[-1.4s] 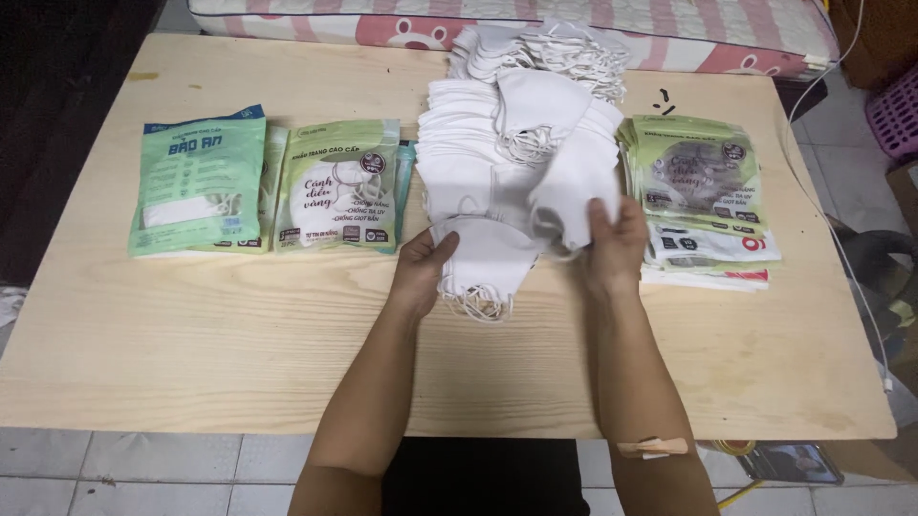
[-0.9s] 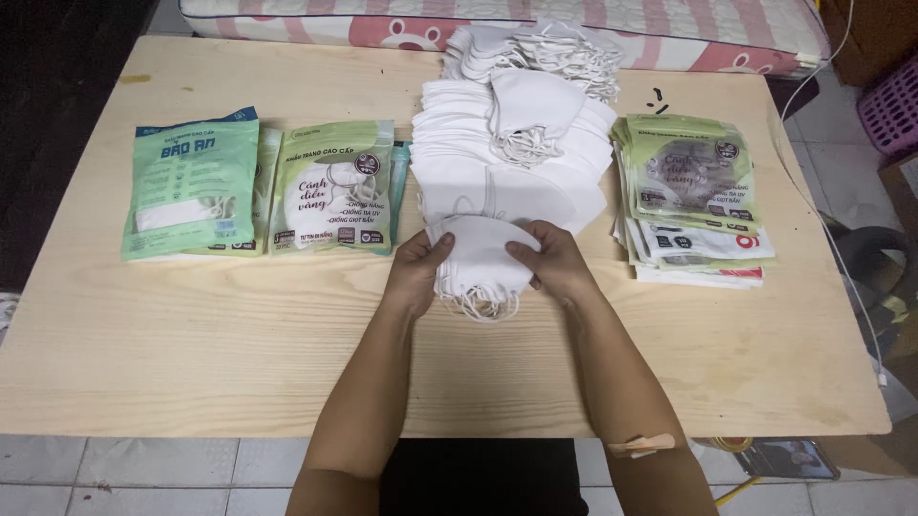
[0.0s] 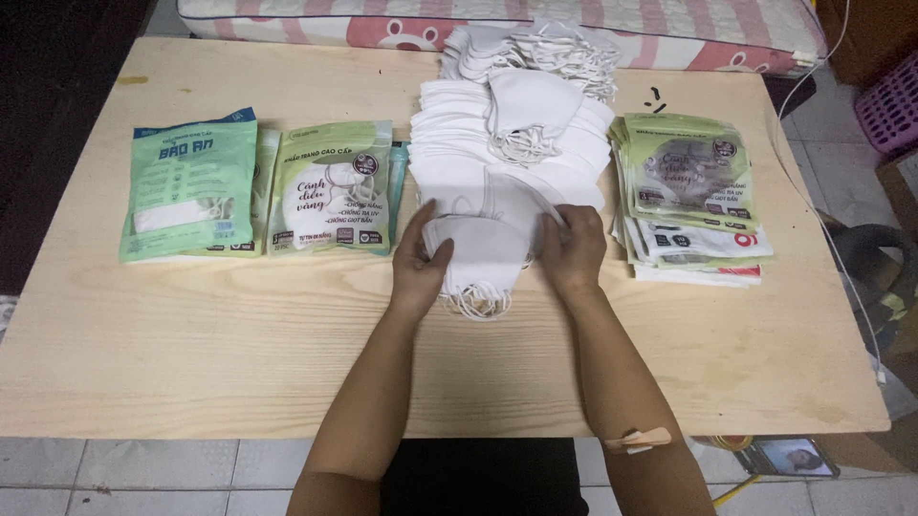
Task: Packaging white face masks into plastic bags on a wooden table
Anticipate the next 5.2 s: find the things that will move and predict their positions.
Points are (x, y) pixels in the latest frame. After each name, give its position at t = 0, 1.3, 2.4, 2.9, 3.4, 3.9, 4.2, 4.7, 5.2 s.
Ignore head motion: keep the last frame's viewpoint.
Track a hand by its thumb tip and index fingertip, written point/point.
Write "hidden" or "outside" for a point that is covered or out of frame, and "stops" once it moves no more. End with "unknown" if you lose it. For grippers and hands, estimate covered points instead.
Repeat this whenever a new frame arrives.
white face mask: (514, 219) (480, 252) hidden hidden hidden hidden hidden hidden hidden
white face mask: hidden (542, 192) (541, 205) (488, 252) (483, 252) hidden hidden hidden hidden
white face mask: hidden hidden hidden hidden (540, 192) (538, 197) (561, 205) (486, 248) (483, 249)
left hand: (448, 240)/(428, 199) (437, 228)/(444, 235) (441, 230)/(448, 240) (436, 229)/(450, 234) (446, 236)/(452, 236) (444, 235)/(451, 235) (446, 231)/(454, 233) stops
right hand: (548, 215)/(555, 208) (535, 221)/(566, 189) (572, 204)/(575, 201) (514, 232)/(518, 229) (543, 219)/(553, 199) (556, 208)/(569, 206) (576, 204)/(592, 195) (495, 243)/(509, 223) (530, 219)/(564, 182)

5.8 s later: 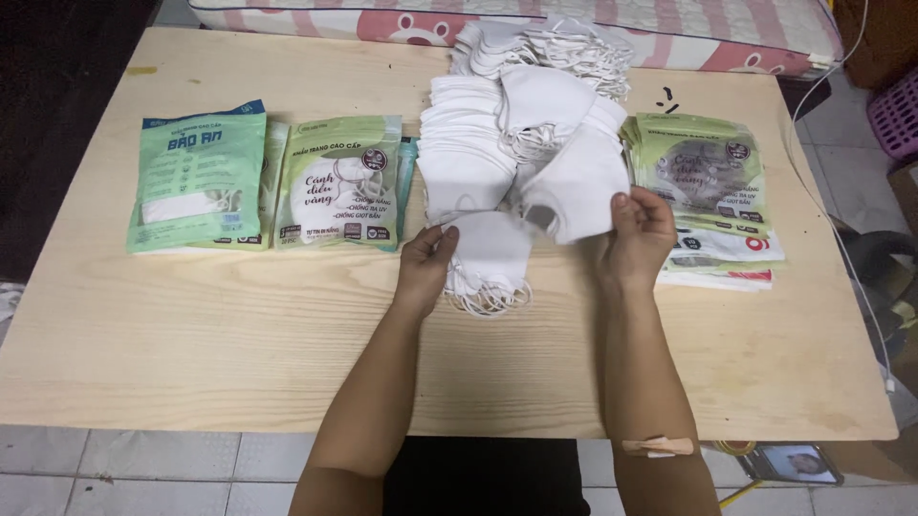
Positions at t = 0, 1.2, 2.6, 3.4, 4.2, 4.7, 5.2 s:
small bundle of white face masks: (544, 103) (544, 103) (544, 103) (544, 103) (565, 117) (549, 108) (549, 108)
white face mask: (577, 186) (502, 254) hidden hidden hidden hidden hidden
left hand: (453, 229)/(462, 233) (447, 228)/(460, 230) (461, 243)/(457, 207) (467, 232)/(470, 224) (467, 227)/(468, 219) stops
right hand: (621, 195)/(635, 194) (534, 225)/(538, 213) (508, 233)/(515, 226) (549, 199)/(545, 199) (581, 141)/(576, 126) (578, 190)/(592, 158) (586, 190)/(591, 184)

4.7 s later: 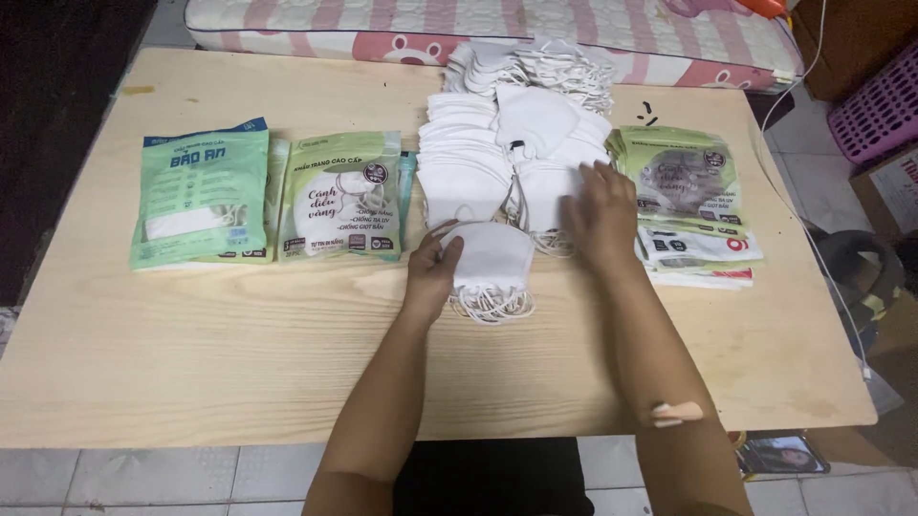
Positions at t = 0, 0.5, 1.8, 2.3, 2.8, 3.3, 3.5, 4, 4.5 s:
white face mask: hidden (555, 197) (555, 197) (563, 192) (493, 255) (495, 255) (495, 256) (494, 254) hidden
white face mask: hidden hidden hidden hidden hidden (555, 197) (555, 197) (556, 201) (543, 234)
right hand: (569, 198)/(581, 167) (576, 197)/(581, 192) (566, 208)/(577, 193) (600, 187)/(603, 185) (499, 238)/(503, 234) (551, 215)/(575, 188) (550, 215)/(575, 190) (562, 210)/(580, 195) (550, 214)/(565, 199)

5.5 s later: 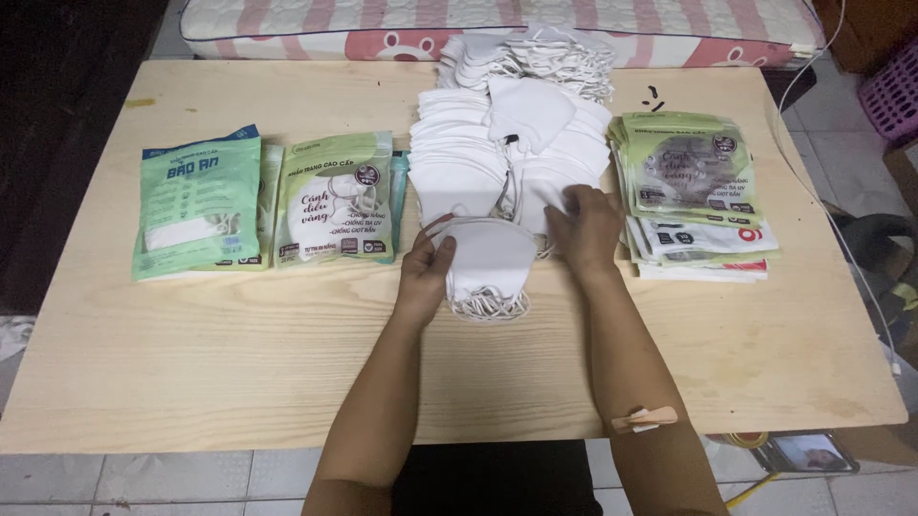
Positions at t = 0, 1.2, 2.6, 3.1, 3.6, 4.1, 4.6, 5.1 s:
white face mask: (549, 196) (488, 260) hidden hidden hidden hidden hidden hidden
white face mask: hidden hidden hidden (548, 187) (547, 197) (547, 197) (529, 230) (491, 250)
right hand: (550, 204)/(567, 190) (482, 256)/(488, 226) (488, 241)/(494, 237) (549, 206)/(586, 162) (562, 195)/(583, 180) (560, 204)/(572, 192) (543, 218)/(556, 196) (497, 246)/(499, 223)

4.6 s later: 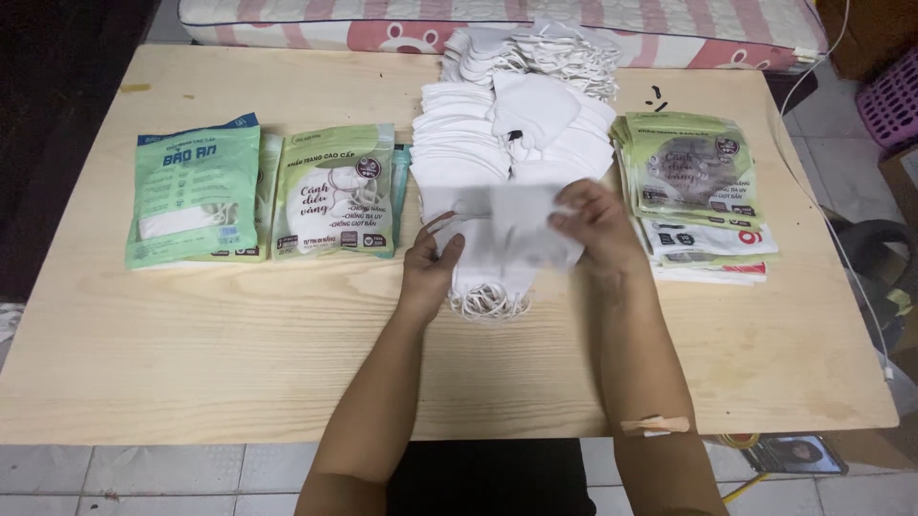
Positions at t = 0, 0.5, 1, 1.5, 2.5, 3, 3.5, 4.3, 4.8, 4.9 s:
white face mask: (534, 229) (494, 248) (495, 251) hidden hidden hidden hidden hidden hidden hidden
white face mask: hidden (551, 189) (551, 189) (541, 213) (497, 252) hidden hidden hidden hidden hidden
white face mask: hidden hidden hidden hidden (545, 191) (567, 183) (516, 231) (489, 251) hidden hidden
right hand: (548, 217)/(562, 195) (501, 244)/(504, 221) (566, 207)/(588, 171) (562, 197)/(573, 189) (560, 208)/(587, 167) (594, 179)/(613, 172) (562, 202)/(569, 178) (520, 232)/(522, 223) (549, 217)/(556, 208) (523, 230)/(526, 215)

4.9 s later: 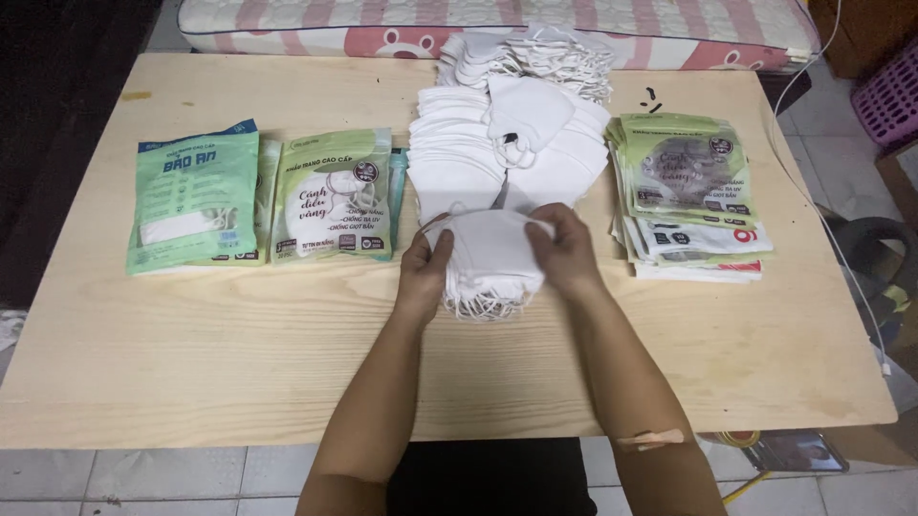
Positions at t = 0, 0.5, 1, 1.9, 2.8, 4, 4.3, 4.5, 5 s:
stack of white face masks: (488, 264) (482, 261) (487, 256) (510, 273) (512, 389) (544, 346) (501, 330) (521, 339) (511, 319)
left hand: (449, 233)/(446, 216) (450, 232)/(445, 214) (457, 230)/(451, 209) (466, 254)/(478, 240) (475, 360)/(484, 336) (473, 309)/(497, 310) (492, 327)/(474, 328) (497, 338)/(494, 314) (480, 319)/(453, 272)
right hand: (522, 229)/(524, 215) (539, 222)/(551, 213) (610, 193)/(615, 188) (525, 258)/(528, 248) (521, 392)/(530, 349) (562, 354)/(554, 326) (551, 340)/(532, 302) (555, 346)/(529, 292) (530, 333)/(530, 293)

